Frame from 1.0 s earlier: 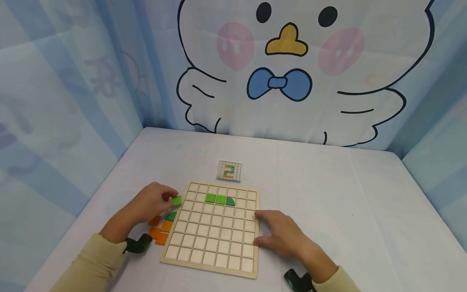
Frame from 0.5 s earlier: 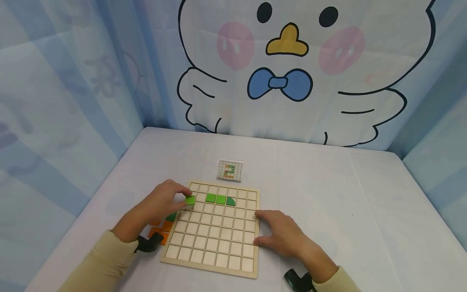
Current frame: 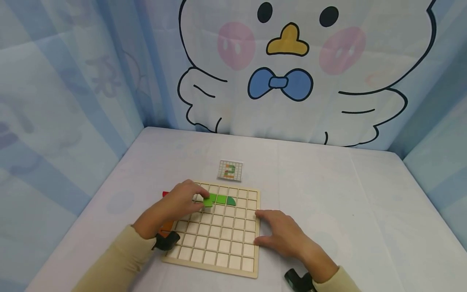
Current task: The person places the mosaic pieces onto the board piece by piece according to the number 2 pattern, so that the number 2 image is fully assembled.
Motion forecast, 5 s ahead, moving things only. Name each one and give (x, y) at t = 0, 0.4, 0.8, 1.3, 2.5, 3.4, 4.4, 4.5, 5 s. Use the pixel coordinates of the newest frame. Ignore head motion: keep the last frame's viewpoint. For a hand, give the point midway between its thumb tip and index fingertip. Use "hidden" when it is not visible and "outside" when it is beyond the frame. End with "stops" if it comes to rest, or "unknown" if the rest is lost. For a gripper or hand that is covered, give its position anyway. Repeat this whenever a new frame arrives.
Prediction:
light green square tile: (208, 203) (216, 206) (223, 208) (230, 211) stops
left hand: (209, 201) (217, 203) (225, 205) (231, 208) (231, 211) (231, 212) (225, 207) (223, 206) (203, 202)

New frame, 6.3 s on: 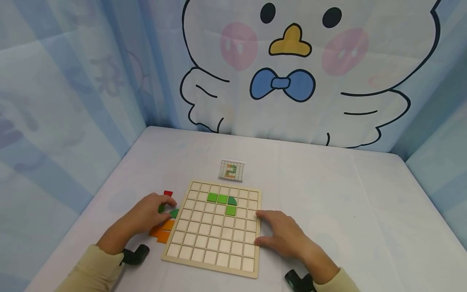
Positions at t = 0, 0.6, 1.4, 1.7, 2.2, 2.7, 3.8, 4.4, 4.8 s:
dark green quarter-circle tile: (174, 213) (174, 211) (173, 210) (173, 211) (172, 209) (175, 207) (175, 206) (194, 208) (213, 211)
left hand: (176, 211) (178, 212) (177, 211) (175, 210) (176, 208) (179, 207) (178, 205) (195, 208) (214, 211)

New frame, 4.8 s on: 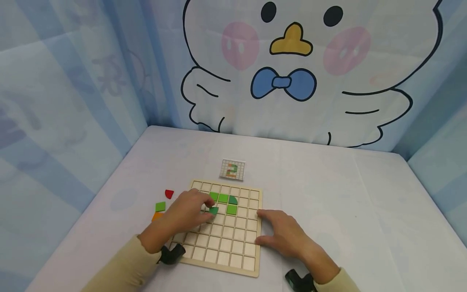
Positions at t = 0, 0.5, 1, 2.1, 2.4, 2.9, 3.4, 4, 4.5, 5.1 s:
dark green quarter-circle tile: (214, 210) (227, 217) stops
left hand: (215, 210) (229, 217) (231, 221) (232, 218) (232, 218) (232, 218) (230, 218) (230, 216) (216, 203) (189, 198)

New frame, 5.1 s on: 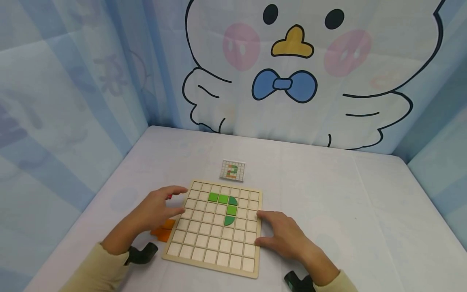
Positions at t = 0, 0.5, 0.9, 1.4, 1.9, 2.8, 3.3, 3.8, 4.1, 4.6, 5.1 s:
light green square tile: (160, 206) (160, 206) (160, 206) (160, 206) (160, 207) (161, 204) (175, 202) (199, 208) (209, 213) (214, 217) (216, 219)
left hand: (189, 198) (173, 201) (164, 208) (159, 207) (160, 206) (162, 205) (177, 202) (198, 206) (208, 210) (214, 213) (216, 215)

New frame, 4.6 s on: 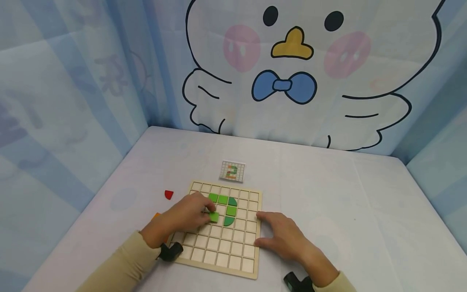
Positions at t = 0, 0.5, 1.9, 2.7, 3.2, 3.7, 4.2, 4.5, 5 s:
left hand: (213, 214) (216, 216) (219, 217) (202, 210) (186, 199) (175, 196) stops

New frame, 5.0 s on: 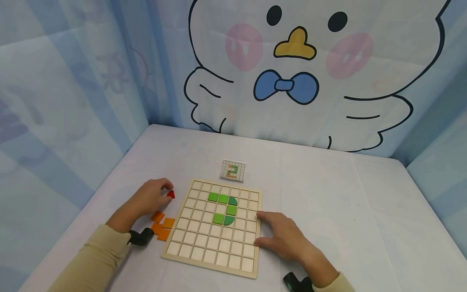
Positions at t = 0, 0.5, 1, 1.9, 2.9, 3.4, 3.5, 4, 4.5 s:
red quarter-circle tile: (171, 194) (171, 194) (172, 195) (190, 201) (204, 211) (205, 213) (205, 215) stops
left hand: (175, 194) (176, 195) (177, 195) (195, 200) (209, 212) stops

